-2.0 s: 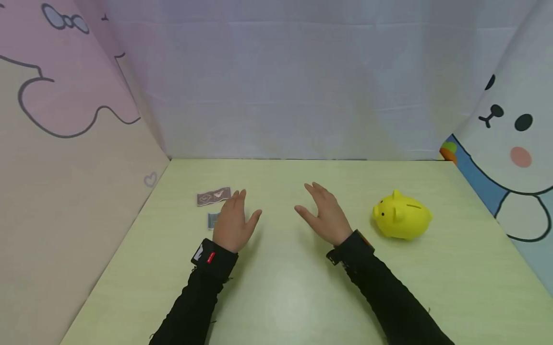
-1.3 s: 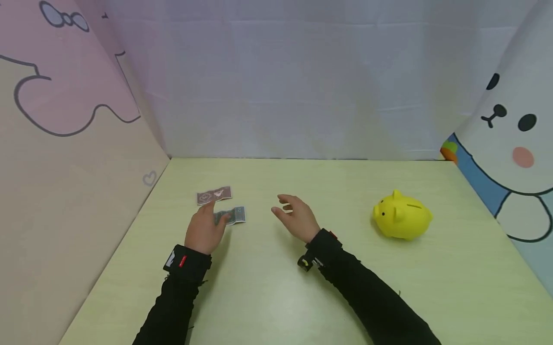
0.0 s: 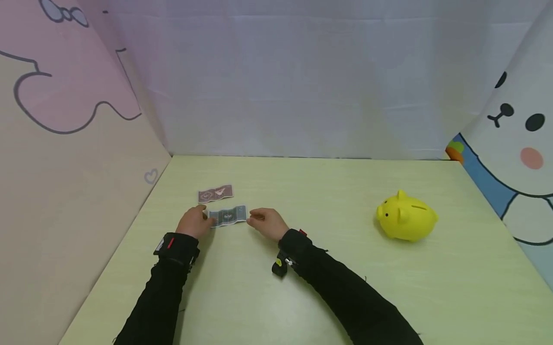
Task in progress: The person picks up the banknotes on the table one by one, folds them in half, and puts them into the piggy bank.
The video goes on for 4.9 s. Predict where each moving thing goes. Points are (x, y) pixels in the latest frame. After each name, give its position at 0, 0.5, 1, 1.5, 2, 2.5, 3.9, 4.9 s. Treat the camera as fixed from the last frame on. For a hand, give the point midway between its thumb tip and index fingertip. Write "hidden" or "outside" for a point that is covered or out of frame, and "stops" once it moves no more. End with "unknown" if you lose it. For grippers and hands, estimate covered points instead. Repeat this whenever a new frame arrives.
blue-gray banknote: (227, 217) (230, 219) (231, 218) (234, 215) (242, 211) (252, 210) (305, 206) (318, 200)
left hand: (209, 213) (207, 217) (212, 216) (217, 212) (223, 210) (231, 209) (277, 205) (287, 199)
right hand: (248, 217) (247, 217) (249, 216) (251, 214) (257, 212) (267, 210) (324, 206) (335, 198)

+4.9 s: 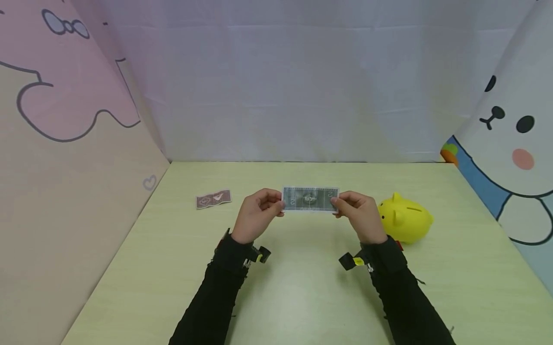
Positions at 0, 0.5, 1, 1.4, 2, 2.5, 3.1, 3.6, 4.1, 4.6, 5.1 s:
blue-gray banknote: (310, 199) (311, 197) (310, 200) (310, 202) (310, 205) (311, 209) (309, 212) stops
left hand: (283, 202) (283, 199) (286, 200) (290, 202) (296, 202) (302, 206) stops
right hand: (330, 201) (333, 199) (330, 201) (327, 203) (321, 205) (319, 208) (316, 209) (316, 207) (317, 204) (310, 212) (311, 213)

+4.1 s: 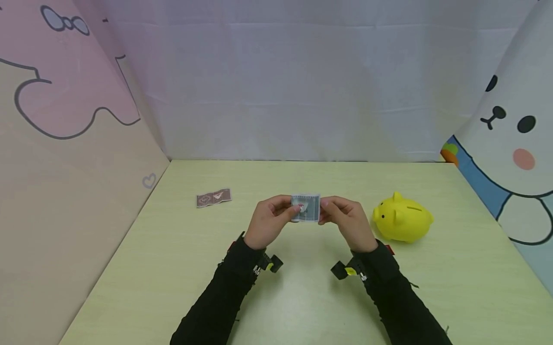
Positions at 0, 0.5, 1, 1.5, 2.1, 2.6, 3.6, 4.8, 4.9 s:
right hand: (318, 203) (310, 211) (311, 212) (311, 212) (313, 211) (314, 210) (313, 211) (311, 214) (310, 215)

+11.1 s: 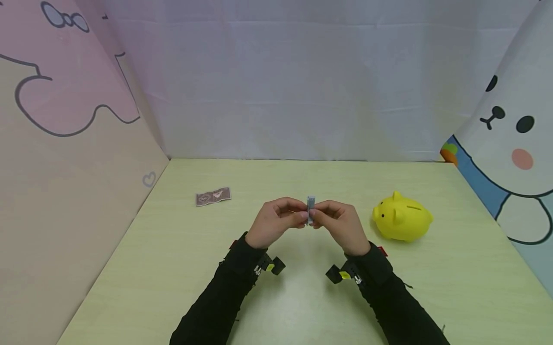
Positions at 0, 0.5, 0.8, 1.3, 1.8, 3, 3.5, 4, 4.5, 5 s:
left hand: (307, 212) (307, 213) (307, 213) (304, 212) (304, 213) (308, 220) stops
right hand: (309, 213) (308, 213) (306, 212) (305, 213) (304, 213) (308, 212) (310, 211) (312, 209) (311, 211) (325, 205)

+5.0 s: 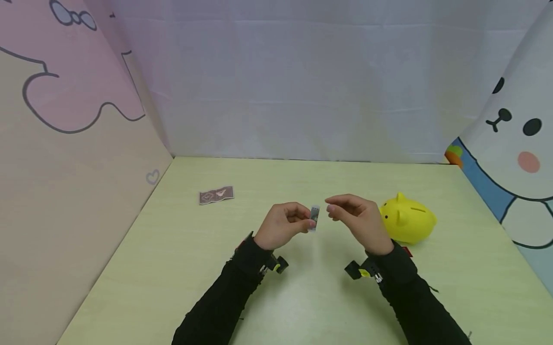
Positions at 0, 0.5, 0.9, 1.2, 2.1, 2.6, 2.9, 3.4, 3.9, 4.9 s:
yellow piggy bank: (407, 220) (407, 220) (407, 220) (407, 220) (393, 220) (376, 221) (366, 221) (350, 223) (331, 225) (303, 233)
right hand: (328, 205) (391, 188) (417, 194) (413, 208) (396, 215) (378, 218) (367, 219) (350, 221) (331, 224) (300, 231)

